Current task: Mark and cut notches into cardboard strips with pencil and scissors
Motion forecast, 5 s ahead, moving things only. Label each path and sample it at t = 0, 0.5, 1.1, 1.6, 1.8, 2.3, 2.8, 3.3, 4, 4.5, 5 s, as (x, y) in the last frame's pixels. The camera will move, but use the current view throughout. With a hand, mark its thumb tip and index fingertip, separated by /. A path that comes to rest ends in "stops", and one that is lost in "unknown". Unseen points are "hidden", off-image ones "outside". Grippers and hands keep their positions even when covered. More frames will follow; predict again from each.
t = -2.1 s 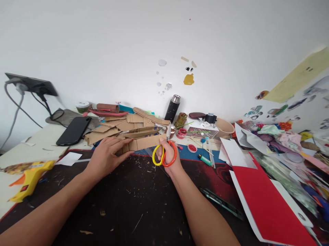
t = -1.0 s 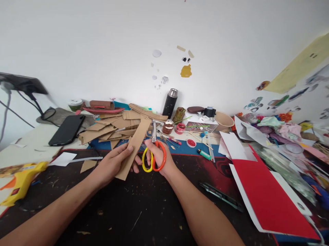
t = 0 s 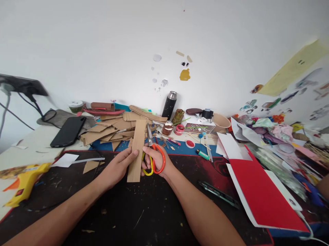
red and yellow scissors: (152, 149) (151, 149) (142, 160) (132, 166) (119, 174) (115, 178) stops
flat cardboard strip: (137, 150) (137, 150) (115, 134) (110, 131) (110, 131) (115, 133) (133, 142) (144, 139) (145, 137) (141, 135) (138, 139)
left hand: (145, 152)/(144, 159) (144, 152)/(142, 160) (122, 134)/(121, 142) (116, 132)/(117, 137) (115, 132)/(117, 136) (120, 135)/(120, 142) (139, 150)/(137, 151) (139, 151)/(137, 157) (138, 147)/(132, 155) (127, 138)/(121, 144) (133, 148)/(132, 134)
right hand: (141, 145)/(144, 152) (142, 146)/(143, 150) (128, 159)/(134, 161) (111, 172)/(125, 170) (111, 181)/(118, 173) (126, 144)/(129, 153) (135, 133)/(138, 142) (147, 129)/(148, 140) (153, 125)/(154, 139) (158, 122)/(157, 135) (147, 127)/(148, 143)

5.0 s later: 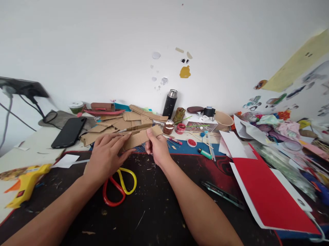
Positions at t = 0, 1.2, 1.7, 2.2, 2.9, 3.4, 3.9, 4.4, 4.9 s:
flat cardboard strip: (138, 139) (145, 138) (147, 137) (143, 140) (138, 145) (139, 146) (141, 144) (140, 144) (135, 143)
boat-shaped cardboard model: (135, 129) (135, 129) (137, 130) (140, 127) (137, 133) (137, 133) (138, 136) (139, 134) (144, 139)
left hand: (133, 148)/(132, 134) (121, 125)/(123, 122) (135, 129)/(131, 131) (132, 132)/(130, 130) (135, 139)/(136, 136) (133, 138)/(132, 135) (139, 143)/(141, 141) (137, 138)/(138, 139) (145, 147)/(140, 139)
right hand: (146, 127)/(148, 143) (152, 124)/(155, 136) (158, 122)/(160, 134) (151, 125)/(153, 136) (142, 129)/(146, 141) (144, 129)/(149, 142) (147, 126)/(150, 140) (143, 128)/(151, 142) (144, 129)/(145, 142)

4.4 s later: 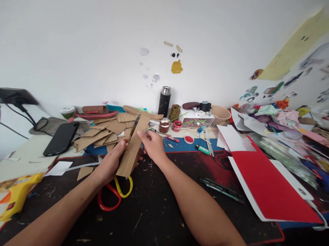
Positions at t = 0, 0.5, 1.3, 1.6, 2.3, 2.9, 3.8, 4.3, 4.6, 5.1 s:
boat-shaped cardboard model: (131, 135) (137, 140) (139, 141) (128, 136) (126, 138) (125, 136) (126, 139) stops
left hand: (130, 139)/(133, 140) (139, 148)/(134, 140) (133, 143)/(132, 136) (127, 141)/(134, 138) (132, 142)/(135, 138) (134, 144)/(134, 140) (131, 142)/(133, 146) stops
right hand: (135, 129)/(145, 142) (136, 129)/(140, 143) (129, 137)/(135, 142) (130, 137)/(134, 142) (127, 139)/(132, 144) (126, 140)/(131, 146) (125, 141)/(132, 145) (124, 140)/(131, 146) stops

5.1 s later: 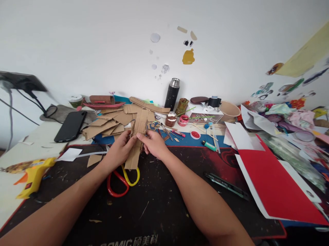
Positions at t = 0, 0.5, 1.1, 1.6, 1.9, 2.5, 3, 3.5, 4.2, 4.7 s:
flat cardboard strip: (137, 139) (133, 138) (136, 143) (134, 145) (134, 143) (143, 138) (147, 134) (144, 137) (136, 134) (135, 137)
boat-shaped cardboard model: (133, 131) (128, 131) (133, 136) (132, 138) (132, 136) (124, 134) (124, 117) (131, 117) (123, 114) (123, 114)
left hand: (139, 134)/(137, 136) (138, 132)/(135, 135) (140, 137)/(139, 134) (135, 130)/(140, 146) (134, 129)/(139, 146) (123, 119)/(130, 134) (133, 112)/(129, 111) (138, 108)/(132, 108) (137, 138)/(135, 145) (142, 142)/(140, 147)
right hand: (133, 132)/(139, 139) (136, 129)/(138, 138) (149, 119)/(153, 124) (149, 119)/(153, 124) (149, 118)/(151, 124) (157, 113)/(161, 126) (160, 112)/(164, 125) (156, 115)/(158, 126) (144, 123)/(144, 130) (141, 125)/(143, 132)

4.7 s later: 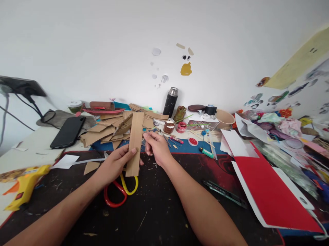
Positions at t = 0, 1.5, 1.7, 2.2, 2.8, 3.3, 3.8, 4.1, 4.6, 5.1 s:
red and yellow scissors: (117, 181) (117, 181) (117, 181) (117, 181) (117, 181) (114, 175) (116, 174) (132, 178) (147, 170) (143, 176)
flat cardboard strip: (135, 144) (128, 145) (128, 145) (128, 144) (129, 147) (99, 131) (99, 132) (103, 133) (118, 142) (122, 151)
left hand: (142, 149)/(139, 154) (132, 140)/(128, 145) (131, 141)/(129, 146) (130, 142)/(128, 146) (134, 143)/(130, 146) (100, 126)/(93, 133) (101, 126)/(94, 134) (104, 128)/(98, 135) (118, 134)/(118, 135) (127, 140)/(125, 143)
right hand: (142, 132)/(143, 139) (131, 142)/(135, 147) (131, 142)/(136, 147) (128, 144)/(134, 147) (131, 141)/(136, 150) (105, 178)/(116, 173) (117, 189)/(121, 179) (133, 190)/(133, 179) (149, 163)/(147, 166) (143, 160)/(143, 166)

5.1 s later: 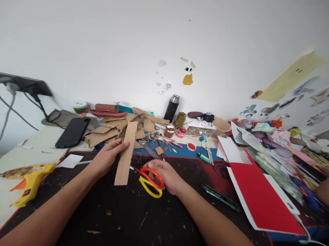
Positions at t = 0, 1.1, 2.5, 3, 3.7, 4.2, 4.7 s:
red and yellow scissors: (145, 177) (123, 197) (147, 176) (138, 157) (142, 154) (143, 151) (140, 159)
flat cardboard strip: (126, 153) (122, 146) (131, 165) (126, 148) (120, 141) (116, 140) (124, 145)
left hand: (132, 142)/(129, 145) (125, 137)/(124, 139) (141, 155)/(138, 155) (130, 141)/(128, 146) (125, 135)/(117, 139) (119, 133)/(111, 137) (128, 137)/(120, 140)
right hand: (146, 162)/(144, 168) (111, 226)/(123, 203) (145, 176)/(145, 176) (131, 154)/(132, 157) (139, 150)/(130, 149) (135, 154)/(131, 148) (129, 162)/(125, 160)

